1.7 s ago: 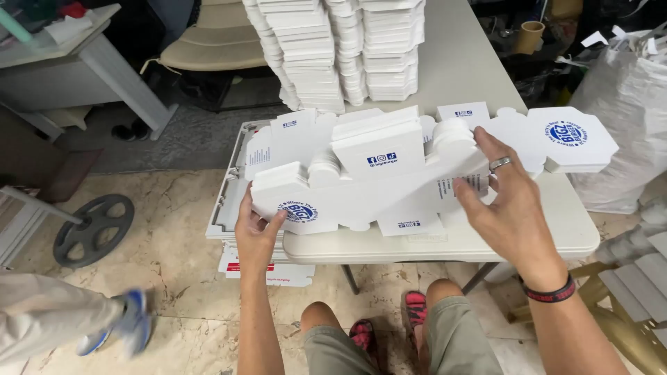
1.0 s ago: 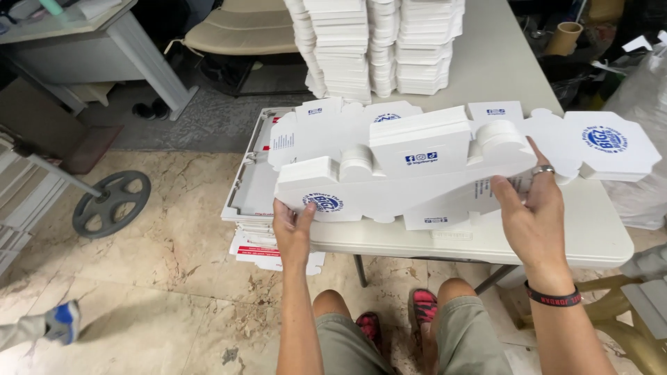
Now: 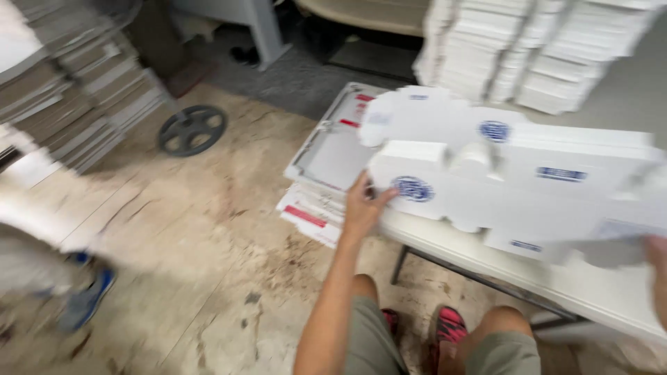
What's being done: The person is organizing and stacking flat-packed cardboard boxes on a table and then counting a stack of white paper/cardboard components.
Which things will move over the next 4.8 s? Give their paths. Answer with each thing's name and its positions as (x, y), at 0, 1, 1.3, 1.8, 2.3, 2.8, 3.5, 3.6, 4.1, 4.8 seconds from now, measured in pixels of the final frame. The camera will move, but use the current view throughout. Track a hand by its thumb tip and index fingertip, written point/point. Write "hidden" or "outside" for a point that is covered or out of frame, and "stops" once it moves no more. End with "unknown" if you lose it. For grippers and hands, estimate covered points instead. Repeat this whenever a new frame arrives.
stack of large white burger box blanks: (532, 193) outside outside outside outside outside stops
left hand: (397, 190)/(386, 170) (602, 139)/(582, 134) (616, 145)/(574, 139) (595, 157)/(560, 155) (608, 128)/(575, 104) (652, 145)/(621, 146) (666, 122)/(652, 108) (653, 121)/(649, 103) (428, 206)/(439, 196) (394, 105)/(391, 117)
right hand: (655, 235)/(641, 232) outside outside outside outside (644, 263)/(663, 245) (646, 268)/(653, 254) (634, 267)/(642, 277) (619, 271)/(632, 287) (618, 284)/(631, 289)

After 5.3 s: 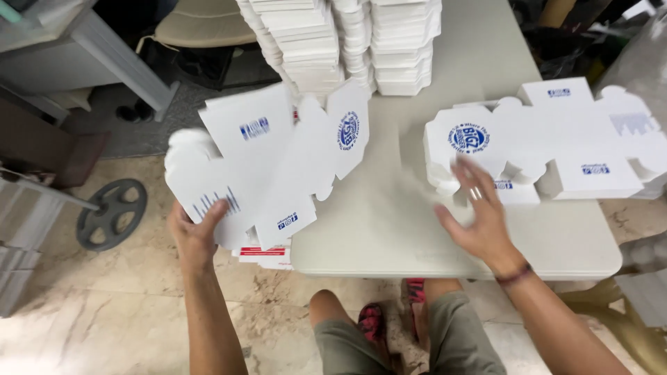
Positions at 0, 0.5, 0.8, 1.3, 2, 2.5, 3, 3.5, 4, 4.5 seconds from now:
stack of small white burger box blanks: (276, 167) (292, 200) (300, 199) (300, 199) (353, 236) (348, 230) stops
tall pile of white box blanks: (344, 42) (344, 42) (344, 42) (344, 42) (344, 42) (344, 42) (353, 49) (353, 54) (361, 71) (354, 54)
left hand: (225, 200)/(207, 197) (234, 236)/(210, 219) (234, 236)/(202, 226) (237, 227)/(223, 220) (295, 218)/(284, 220) (245, 112)/(250, 126) (278, 76)/(288, 83) (289, 107)/(287, 95) (281, 90)/(280, 86) (263, 83)/(278, 93)
right hand: (440, 202)/(452, 165) (385, 167)/(390, 138) (393, 172)/(402, 139) (393, 174)/(402, 153) (441, 221)/(460, 212) (484, 135)/(474, 125) (422, 77)/(415, 66) (421, 79)/(417, 66) (421, 93)/(425, 88) (475, 38)/(479, 39)

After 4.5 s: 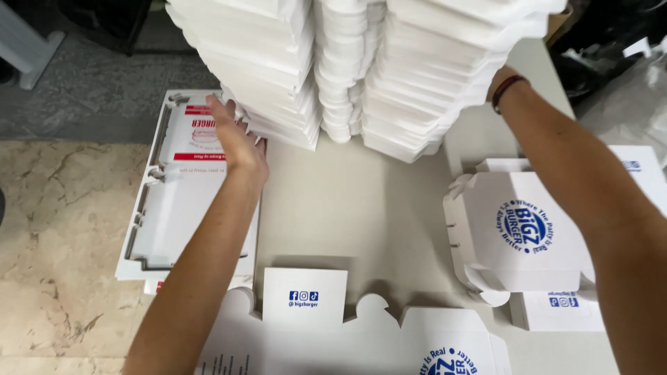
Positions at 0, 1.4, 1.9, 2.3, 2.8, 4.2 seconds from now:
stack of large white burger box blanks: (558, 229) (558, 229) (605, 223) (617, 224) (628, 241) (628, 241)
stack of small white burger box blanks: (344, 349) (344, 349) (344, 349) (344, 349) (344, 349) outside
tall pile of white box blanks: (354, 63) (321, 89) stops
left hand: (202, 95)/(226, 103) (180, 162)/(197, 162) (504, 256)/(489, 242) (497, 263)/(488, 240) (420, 314)/(399, 254) outside
right hand: (505, 65)/(502, 64) outside outside outside outside outside/(642, 332)

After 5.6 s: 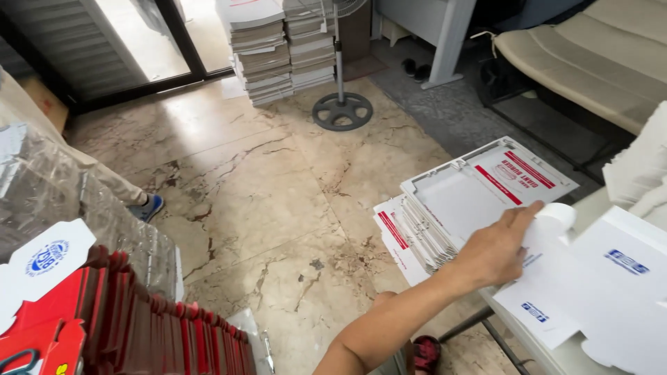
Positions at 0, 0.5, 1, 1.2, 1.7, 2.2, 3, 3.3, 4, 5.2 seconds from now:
stack of small white burger box blanks: (610, 286) (576, 297) outside outside outside outside outside outside outside outside
left hand: (522, 258)/(542, 205) (574, 301)/(565, 257) (484, 369)/(500, 348) (424, 348)/(461, 355) (388, 317)/(389, 293) (468, 374)/outside outside outside outside outside

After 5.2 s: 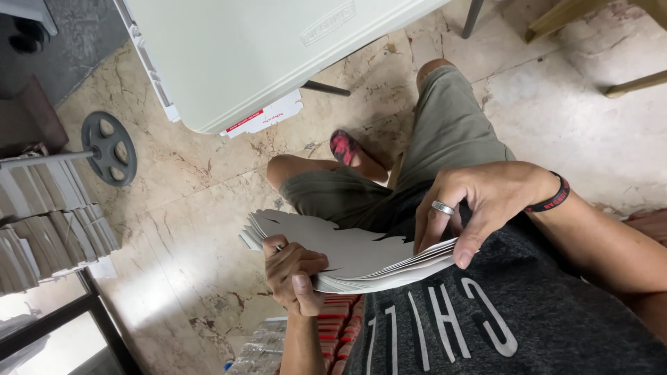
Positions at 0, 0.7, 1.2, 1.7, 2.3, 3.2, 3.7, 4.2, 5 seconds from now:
stack of small white burger box blanks: (360, 260) (369, 207) (365, 219) (362, 220) (359, 226) (358, 228) (356, 230) (357, 228) (352, 231)
left hand: (295, 277)/(329, 273) (295, 194)/(319, 211) (285, 227)/(315, 239) (286, 226)/(312, 238) (285, 231)/(307, 245) stops
right hand: (452, 271)/(420, 260) (414, 219)/(390, 192) (408, 234)/(383, 216) (402, 210)/(367, 199) (407, 243)/(375, 217) (406, 250)/(373, 218) (400, 224)/(372, 220) (406, 250)/(374, 215) (388, 217)/(367, 212)

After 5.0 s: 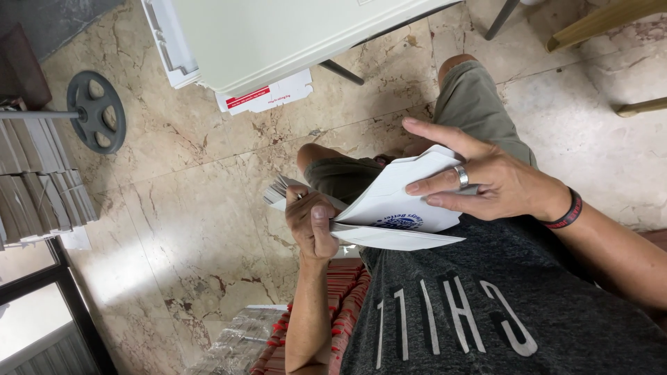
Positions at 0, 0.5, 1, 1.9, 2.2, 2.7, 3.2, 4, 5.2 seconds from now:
stack of small white burger box blanks: (388, 211) (390, 211) (388, 209) (410, 185) (411, 186) (406, 195) (402, 195) (400, 200) (396, 202)
left hand: (315, 208)/(331, 225) (315, 206)/(331, 224) (317, 203)/(333, 221) (334, 166)/(348, 189) (322, 191)/(342, 211) (327, 197)/(340, 216) (329, 194)/(343, 210) stops
right hand: (430, 200)/(411, 191) (439, 208)/(413, 197) (443, 210)/(412, 185) (437, 191)/(422, 132) (436, 205)/(413, 149) (427, 189)/(413, 152) (433, 230)/(405, 189) (420, 187)/(400, 179) (420, 189)/(394, 191)

